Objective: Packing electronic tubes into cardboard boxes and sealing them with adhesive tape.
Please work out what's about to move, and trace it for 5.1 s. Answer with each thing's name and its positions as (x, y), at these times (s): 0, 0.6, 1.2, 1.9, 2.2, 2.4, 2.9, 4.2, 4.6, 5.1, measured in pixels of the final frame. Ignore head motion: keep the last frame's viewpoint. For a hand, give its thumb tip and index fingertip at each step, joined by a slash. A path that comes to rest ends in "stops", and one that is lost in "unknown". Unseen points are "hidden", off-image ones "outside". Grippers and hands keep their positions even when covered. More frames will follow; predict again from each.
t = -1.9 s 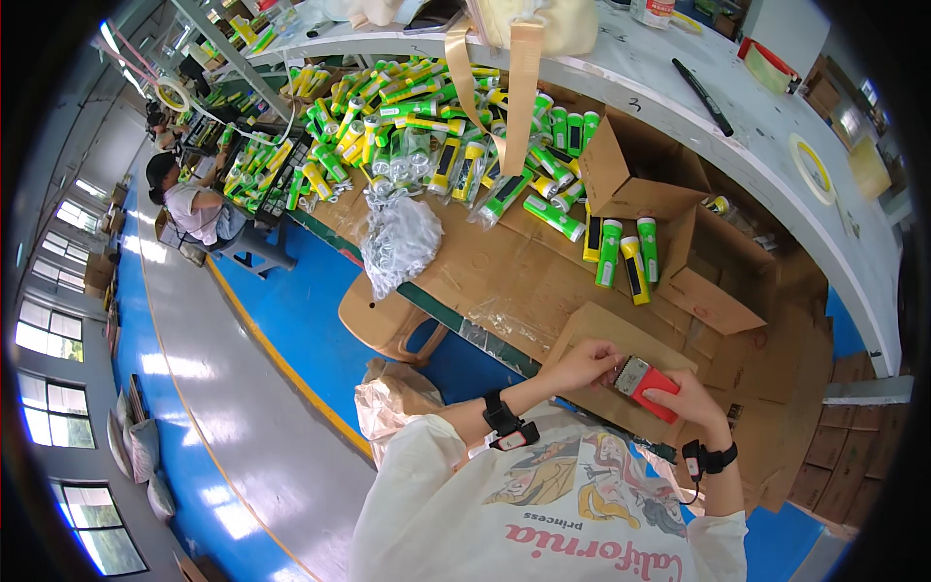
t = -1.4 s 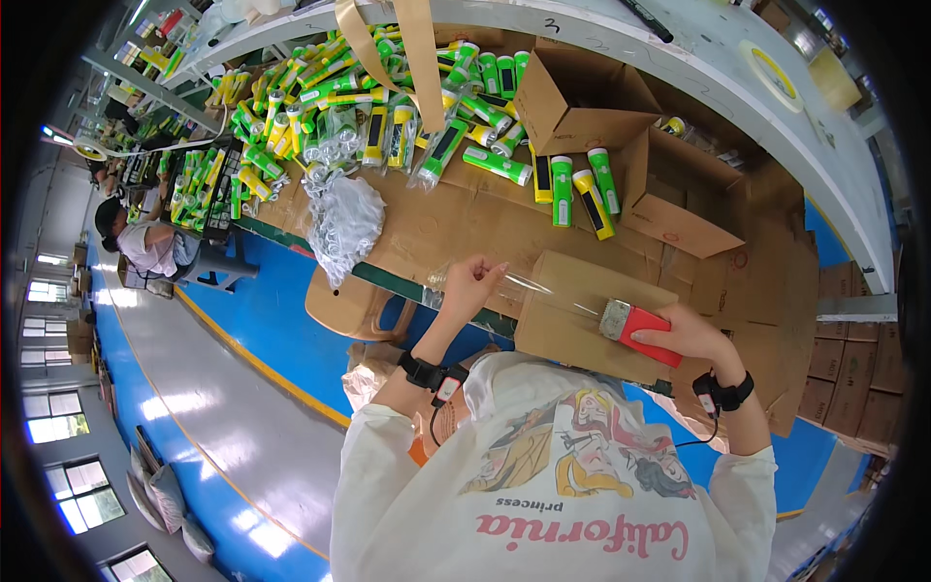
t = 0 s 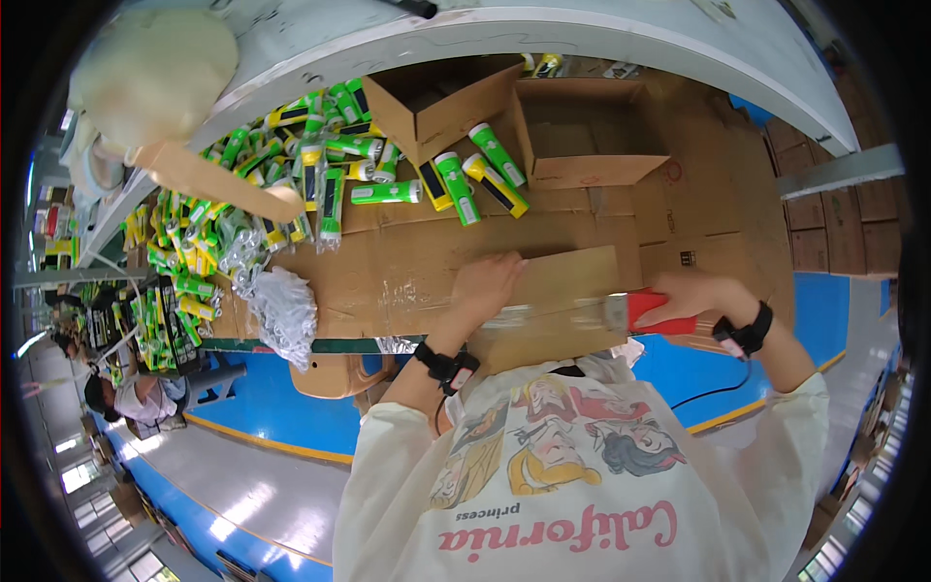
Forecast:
red tape dispenser: (650, 313) (704, 286) (661, 269) (631, 268) stops
brown cardboard box: (550, 306) (553, 308) (567, 302) (561, 301) (547, 305) (543, 305) (616, 142) (687, 142) (736, 113) (681, 90)
brown cardboard box: hidden hidden hidden hidden hidden hidden hidden (733, 248) (732, 244) (760, 285)
brown cardboard box: (589, 134) (589, 134) (589, 134) (589, 134) (589, 134) (589, 134) hidden (554, 122) (595, 97) (595, 97)
left hand: (524, 268)/(513, 272) (530, 303)/(505, 266) (532, 304)/(510, 258) (508, 297)/(487, 250) (468, 290)/(431, 264) (469, 296)/(472, 291) (525, 203)/(485, 151) (587, 180)/(581, 137) (645, 178)/(634, 140) (639, 144)/(630, 128)
right hand: (641, 326)/(646, 310) (697, 296)/(709, 289) (643, 294)/(652, 289) (547, 303)/(541, 262) (593, 271)/(609, 238) (611, 254)/(592, 250) (669, 195)/(683, 149) (711, 317)/(743, 286) (721, 291)/(736, 281) (808, 407)/(815, 410)

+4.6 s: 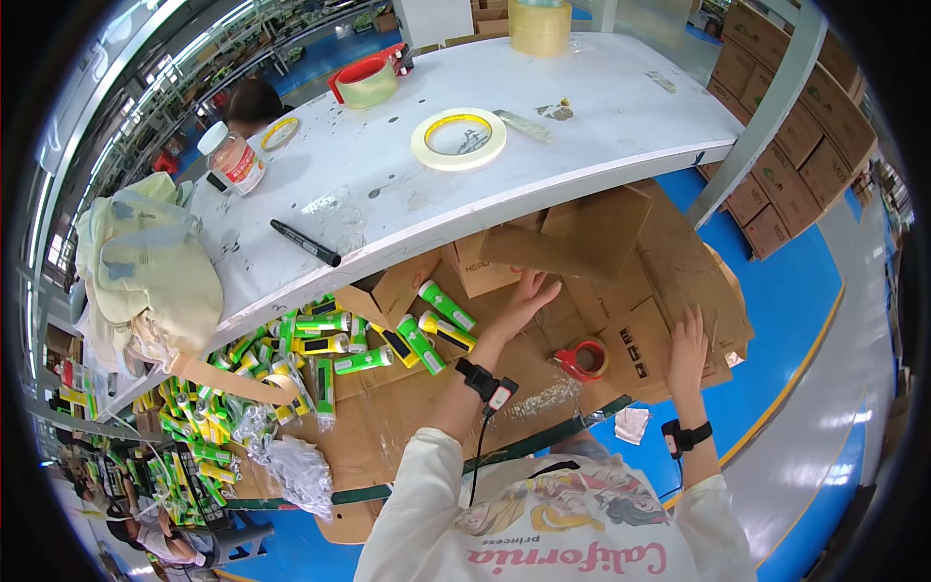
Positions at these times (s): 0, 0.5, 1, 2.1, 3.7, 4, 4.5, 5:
brown cardboard box: (567, 237) (538, 243) (568, 186) stops
brown cardboard box: (662, 298) (684, 329) (642, 294) (451, 457) (479, 410) (488, 414) stops
left hand: (560, 288)/(545, 255) (548, 258)/(541, 244) (499, 302)/(497, 283) (437, 486)/(400, 468) (413, 401)/(390, 389) (421, 408)/(416, 389) (444, 413)/(407, 398) (448, 422)/(413, 405)
right hand: (669, 342)/(677, 328) (778, 396)/(786, 394) (685, 307)/(691, 308) (552, 449)/(547, 447) (537, 391)/(544, 342) (537, 396)/(536, 347) (529, 371)/(537, 340) (572, 360)/(579, 351)

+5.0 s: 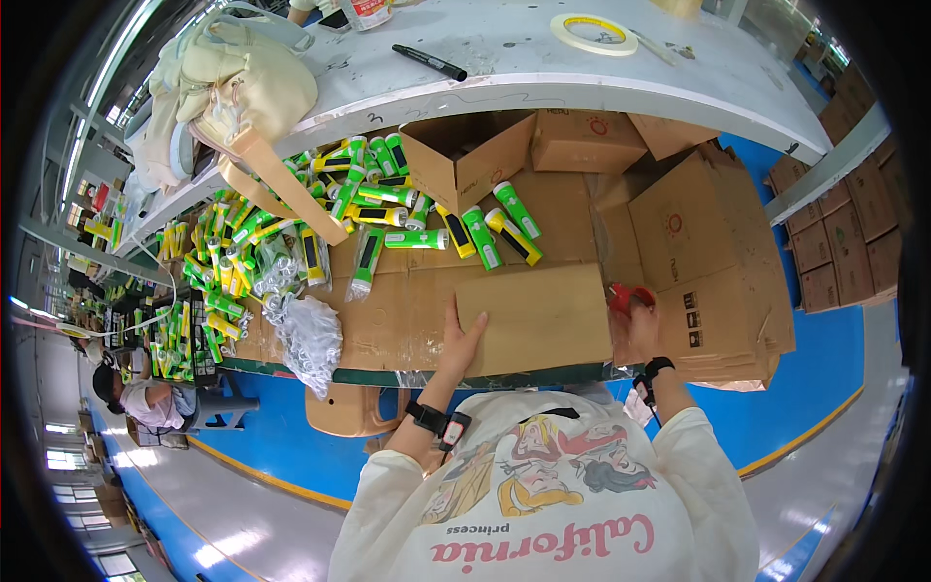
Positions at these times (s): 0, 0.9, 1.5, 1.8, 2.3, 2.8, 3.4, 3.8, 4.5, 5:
red tape dispenser: (628, 301) (559, 311) (566, 303) (559, 307) (558, 313) (576, 316) (640, 317) (646, 309) (638, 315) (638, 315)
brown cardboard box: (531, 319) (526, 317) (526, 317) (526, 317) (526, 317) (536, 320) (542, 322) (539, 320) (526, 316) (563, 222)
left hand: (486, 317)/(455, 292) (501, 305)/(510, 305) (440, 316)/(442, 323) (451, 318)/(451, 330) (444, 304)/(442, 303) (509, 287)/(502, 280) (509, 289)/(500, 281) (504, 291)/(491, 266) (464, 307)/(439, 280) (494, 311)/(479, 280)
right hand: (621, 305)/(628, 300) (567, 311)/(562, 310) (575, 310)/(587, 308) (567, 312)/(577, 309) (565, 319)/(582, 314) (582, 329)/(604, 326) (642, 335)/(658, 325) (638, 328)/(644, 313) (582, 339)/(588, 297) (640, 287)/(657, 264)

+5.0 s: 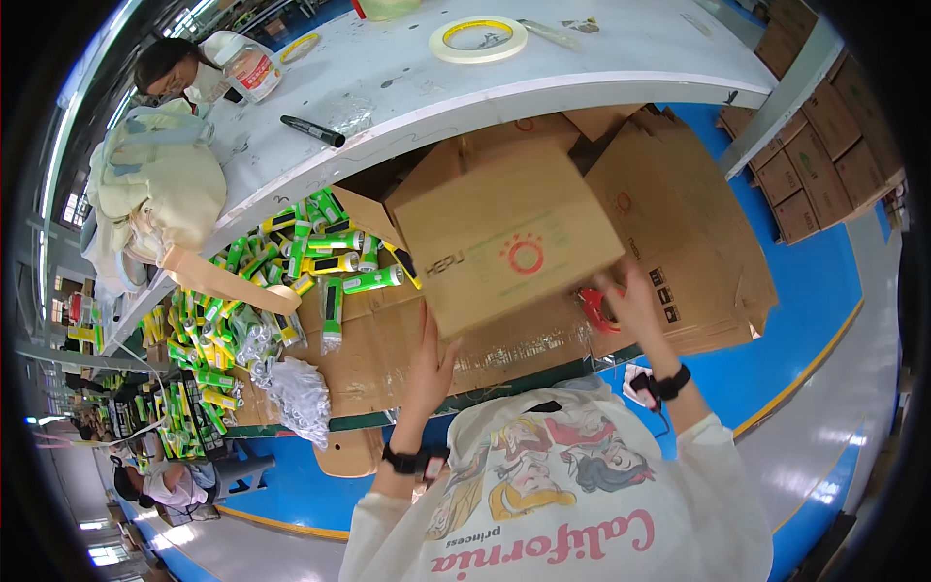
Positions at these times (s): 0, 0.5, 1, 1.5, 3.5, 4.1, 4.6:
brown cardboard box: (506, 233) (532, 184) stops
brown cardboard box: hidden (685, 229) (673, 245) (678, 288) (497, 368) (488, 362) (514, 357)
left hand: (455, 340)/(435, 312) (532, 283)/(518, 250) (531, 335)/(528, 307) (504, 298)/(480, 256) (442, 447)/(425, 446) (469, 370)/(471, 377) (467, 439)/(467, 407)
right hand: (599, 280)/(613, 251) (679, 288)/(701, 252) (678, 261)/(691, 240) (773, 379)/(779, 353) (500, 305)/(512, 295) (534, 321)/(559, 330) (553, 367)/(543, 370)

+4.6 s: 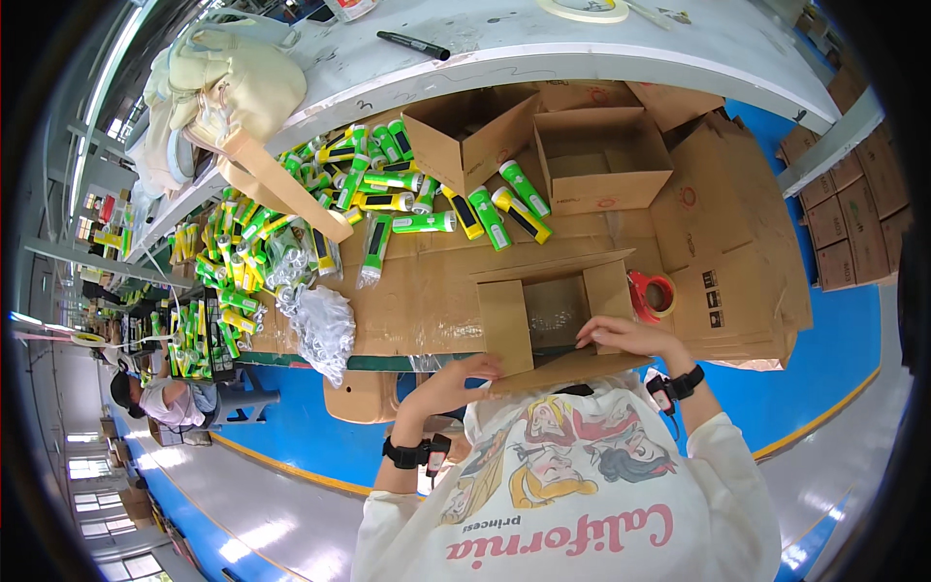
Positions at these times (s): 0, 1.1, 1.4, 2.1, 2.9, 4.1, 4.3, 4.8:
red tape dispenser: (652, 295) (652, 295) (652, 295) (668, 262) (586, 309) (571, 310) stops
left hand: (494, 394)/(500, 362) (490, 309)/(474, 281) (502, 309)/(483, 283) (499, 308)/(480, 280) (539, 313)/(546, 310) (473, 303)/(475, 315) (481, 307)/(485, 321) (471, 275)/(472, 271)
right hand: (593, 338)/(582, 340) (613, 285)/(630, 255) (616, 285)/(622, 260) (671, 267)/(666, 266) (590, 310)/(594, 311) (567, 310)/(594, 312) (565, 311)/(594, 314) (564, 318)/(592, 319)

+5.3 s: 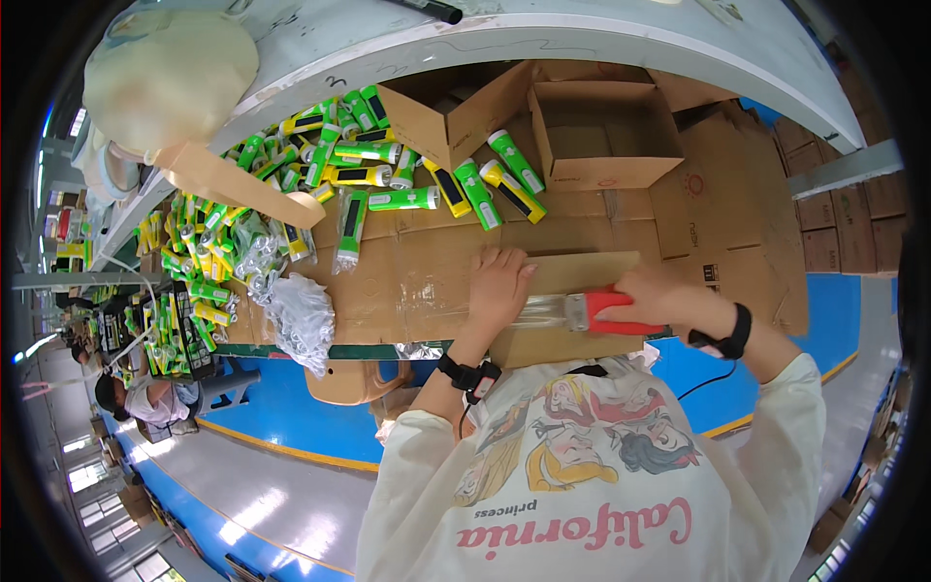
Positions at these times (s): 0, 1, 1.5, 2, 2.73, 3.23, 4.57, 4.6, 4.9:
red tape dispenser: (608, 311) (656, 292) (643, 285) (645, 295) stops
brown cardboard box: (564, 307) (578, 305) (569, 306) (568, 301) (548, 320) (606, 121) (593, 126) stops
left hand: (533, 268)/(525, 259) (538, 268)/(527, 259) (528, 303)/(511, 257) (510, 290)/(500, 251) (487, 308)/(480, 294) (538, 185)/(508, 149) (523, 291)/(513, 267) (518, 305)/(510, 283) (451, 383)/(447, 374)
right hand: (603, 320)/(630, 304) (649, 295)/(663, 291) (650, 286)/(652, 280) (570, 330)/(568, 287) (615, 313)/(612, 303) (716, 187)/(753, 165) (700, 251)/(708, 222) (677, 256)/(680, 224) (581, 307)/(561, 280)

